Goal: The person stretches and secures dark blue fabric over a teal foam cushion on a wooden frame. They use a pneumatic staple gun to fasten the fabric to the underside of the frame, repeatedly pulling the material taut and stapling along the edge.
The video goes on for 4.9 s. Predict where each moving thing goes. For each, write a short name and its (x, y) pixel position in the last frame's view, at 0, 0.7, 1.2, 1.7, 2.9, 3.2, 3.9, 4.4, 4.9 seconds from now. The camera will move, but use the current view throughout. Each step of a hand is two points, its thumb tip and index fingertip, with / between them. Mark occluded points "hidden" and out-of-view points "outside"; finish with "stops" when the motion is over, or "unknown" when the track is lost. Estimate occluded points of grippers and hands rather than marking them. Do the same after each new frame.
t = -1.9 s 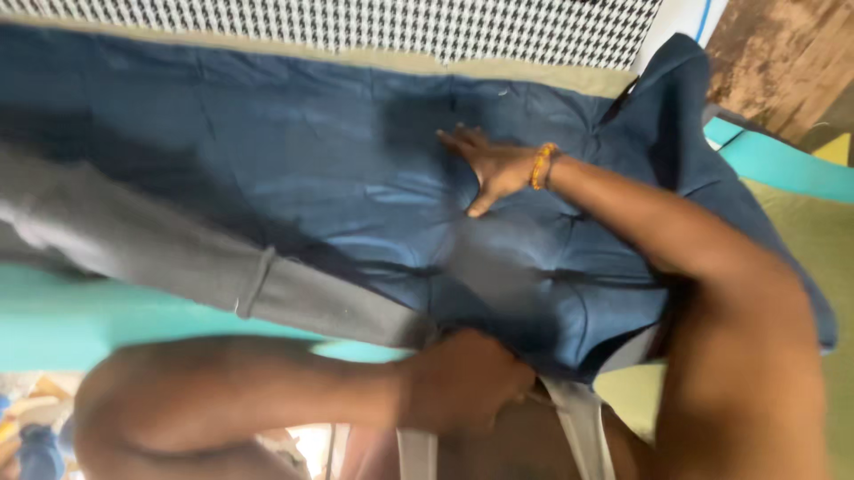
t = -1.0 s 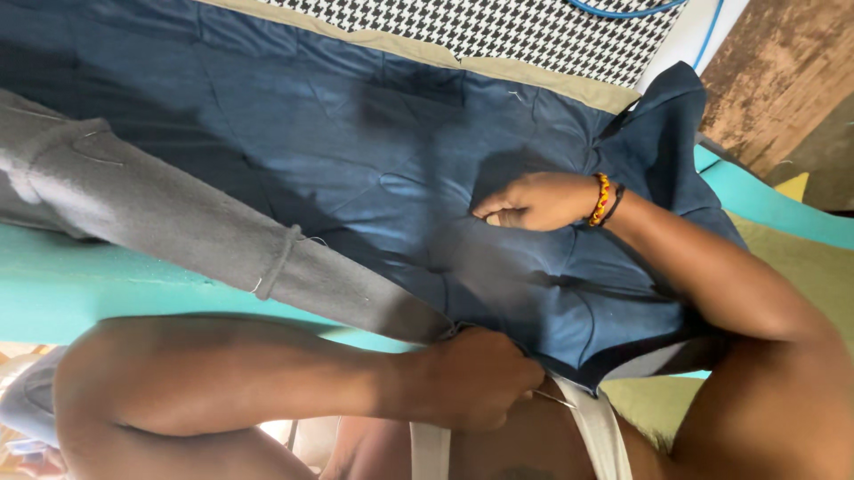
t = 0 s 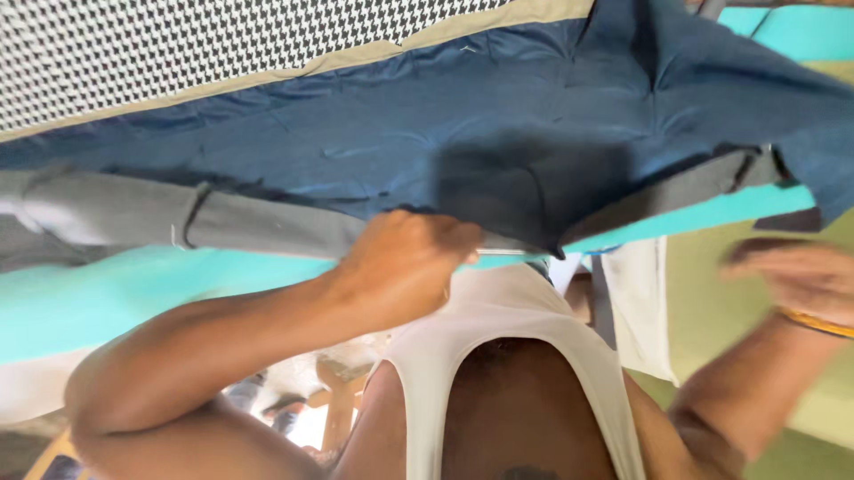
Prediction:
dark blue fabric with grey backing: (427, 153) (515, 220) hidden hidden (633, 186) (679, 221) stops
blue pneumatic staple gun: hidden (556, 197) (564, 216) (490, 236) (486, 252) (504, 243) (478, 249) (519, 256) (479, 239)
long metal upholstery needle: (496, 251) (493, 183) hidden hidden hidden hidden hidden hidden (500, 236)
left hand: (442, 264)/(466, 250) (444, 195)/(457, 197) unknown
right hand: (751, 274)/(724, 250) (533, 203)/(567, 195) (548, 231)/(556, 216) (468, 245)/(448, 225) (468, 261)/(467, 244) (469, 248)/(481, 240) (459, 265)/(471, 255) (484, 261)/(502, 242) (457, 255)/(473, 238)

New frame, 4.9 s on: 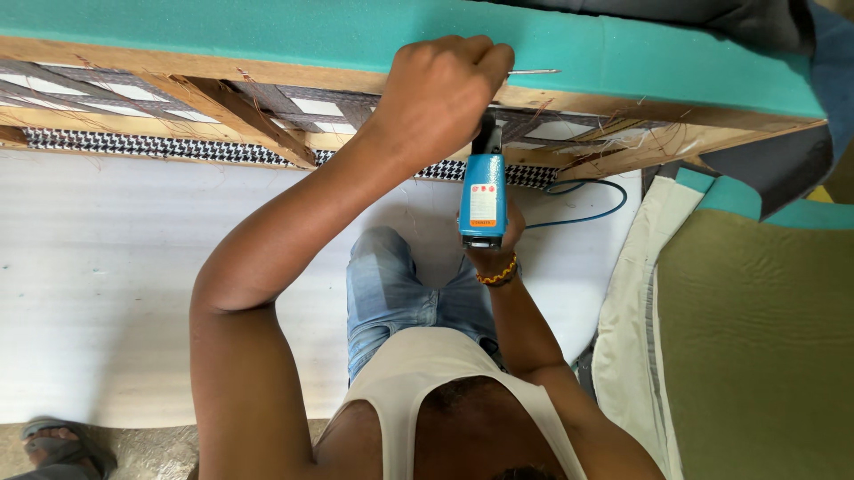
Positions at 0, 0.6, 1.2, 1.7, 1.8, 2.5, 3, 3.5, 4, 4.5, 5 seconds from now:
blue pneumatic staple gun: (483, 191) (480, 192) (509, 232) (494, 201) (489, 193) (483, 182) (542, 237) (560, 269) (555, 277) (551, 278) (490, 290)
long metal upholstery needle: (527, 72) (524, 64) (491, 159) hidden hidden hidden hidden (406, 247) (391, 307) (368, 268) (337, 214)
left hand: (480, 83)/(485, 72) (464, 86)/(487, 69) (454, 162)/(473, 143) (476, 131)/(489, 105) (477, 128)/(486, 107) (469, 137)/(469, 129) (440, 161)/(453, 122) (399, 253)/(396, 251) (392, 311)/(385, 309) (402, 292)/(400, 289) (324, 232)/(326, 219)
right hand: (456, 207)/(477, 188) (458, 210)/(489, 178) (491, 255)/(527, 218) (478, 220)/(509, 185) (473, 211)/(503, 176) (467, 200)/(497, 167) (535, 260)/(561, 241) (536, 262)/(564, 247) (527, 275)/(555, 258) (520, 255)/(528, 250) (321, 115)/(333, 94)

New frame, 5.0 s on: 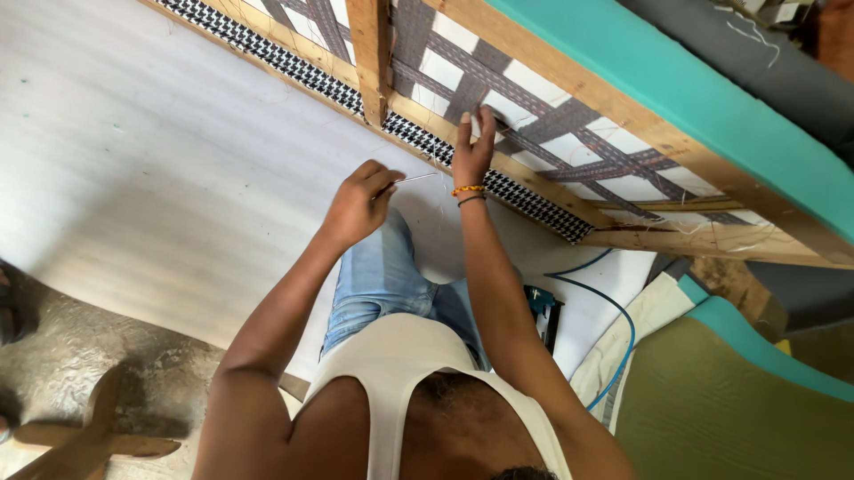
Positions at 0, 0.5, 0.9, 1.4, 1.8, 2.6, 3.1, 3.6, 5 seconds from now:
long metal upholstery needle: (414, 177) (440, 184) (464, 190) (461, 190) (458, 190) (463, 198) (469, 193) hidden (459, 178)
left hand: (393, 188)/(401, 177) (446, 173)/(457, 168) (443, 185)/(448, 181) (439, 178)/(443, 172) (433, 191)/(443, 183) (446, 195)/(452, 190) (449, 190)/(455, 182) (441, 194)/(451, 189) (445, 174)/(449, 171)
right hand: (466, 80)/(479, 67) (443, 199)/(445, 191) (489, 179)/(493, 175) (481, 158)/(477, 154) (450, 205)/(453, 206) (469, 184)/(473, 187) (450, 189)/(458, 161) (450, 207)/(449, 199) (459, 164)/(452, 165)

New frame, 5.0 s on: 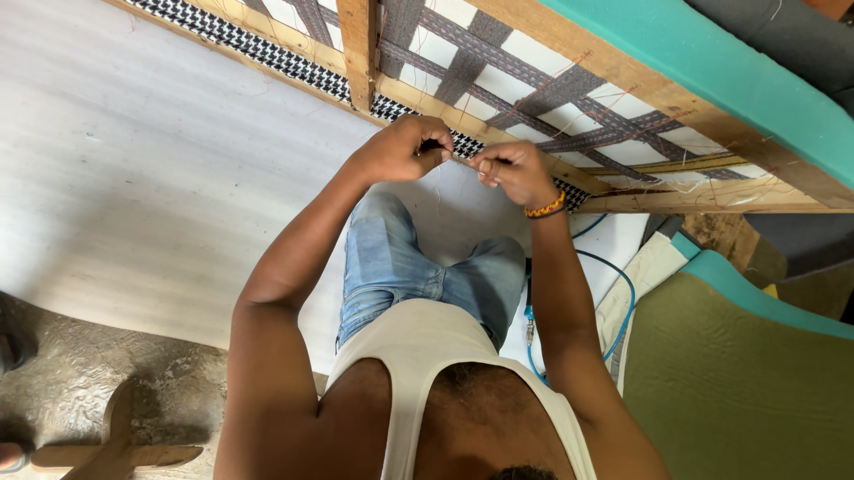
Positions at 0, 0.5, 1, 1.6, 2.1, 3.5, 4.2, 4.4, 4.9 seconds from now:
dark blue fabric with grey backing: (787, 43) (787, 43) (787, 43) (787, 43) (787, 43) (787, 43) (787, 43) outside (456, 17)
long metal upholstery needle: (460, 161) (466, 174) (474, 172) hidden hidden (507, 128) (525, 65) (522, 76) (522, 90)
left hand: (445, 157)/(448, 154) (447, 166)/(453, 163) (456, 167)/(460, 164) (458, 157)/(461, 148) (458, 151)/(459, 146) (490, 134)/(498, 115) (498, 61)/(499, 58) (489, 60)/(496, 62) (473, 103)/(485, 89)
right hand: (462, 147)/(454, 148) (468, 151)/(468, 140) (468, 123)/(471, 122) (474, 154)/(459, 131) (456, 130)/(455, 126) (510, 113)/(514, 109) outside outside/(546, 15) outside

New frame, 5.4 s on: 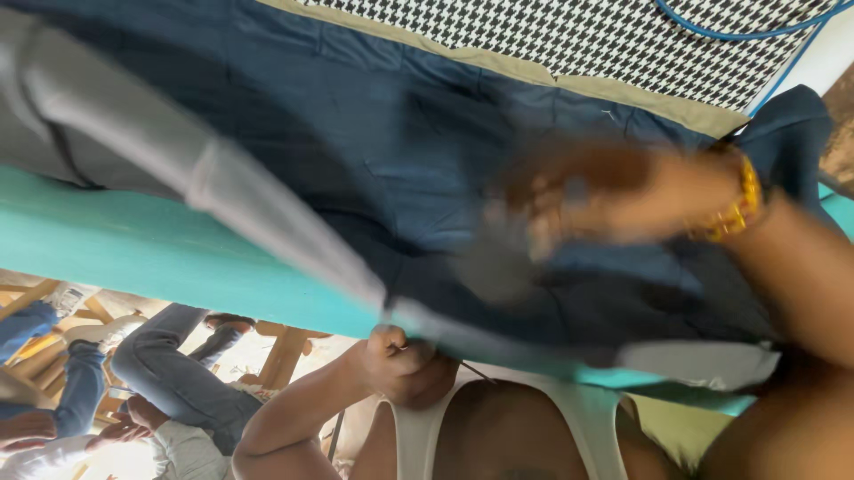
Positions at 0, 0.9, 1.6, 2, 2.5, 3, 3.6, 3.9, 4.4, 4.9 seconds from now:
dark blue fabric with grey backing: (427, 200) (414, 164) (373, 151) (370, 136) (355, 130) (367, 125) (387, 136) (427, 191) (424, 194) (472, 236)
long metal upholstery needle: (474, 371) (479, 378) (482, 352) (475, 349) (472, 352) (464, 350) (459, 361) (455, 373) hidden hidden
left hand: (439, 360)/(449, 353) (447, 374)/(448, 362) (445, 355)/(451, 349) (447, 346)/(437, 348) (449, 368)/(441, 353) (443, 336)/(437, 336) (454, 335)/(437, 340) (430, 347)/(417, 349) (403, 377)/(390, 379) (421, 368)/(409, 372)
right hand: (544, 230)/(509, 200) (492, 167)/(474, 154) (496, 186)/(472, 170) (493, 174)/(474, 158) (452, 149)/(429, 127) (459, 169)/(431, 151) (472, 152)/(440, 136) (453, 359)/(397, 323) (527, 424)/(476, 404) (697, 466)/(628, 439)

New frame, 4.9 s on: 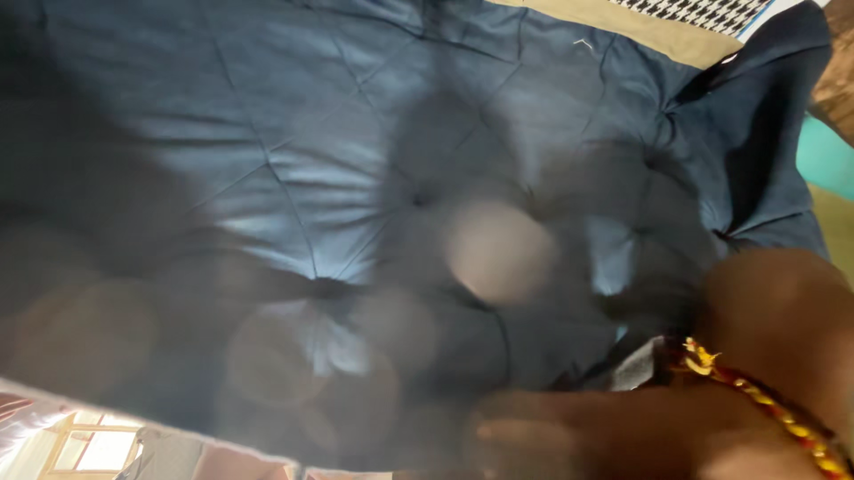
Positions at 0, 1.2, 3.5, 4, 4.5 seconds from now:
dark blue fabric with grey backing: (414, 227) (351, 106) (663, 378) stops
blue pneumatic staple gun: hidden hidden (441, 242) (409, 263) (419, 259)
left hand: (358, 399)/(344, 408) (390, 362)/(388, 367) unknown
right hand: outside/(564, 469) (462, 150)/(423, 131) (412, 251)/(439, 242) (387, 269)/(416, 262) (397, 268)/(425, 246)

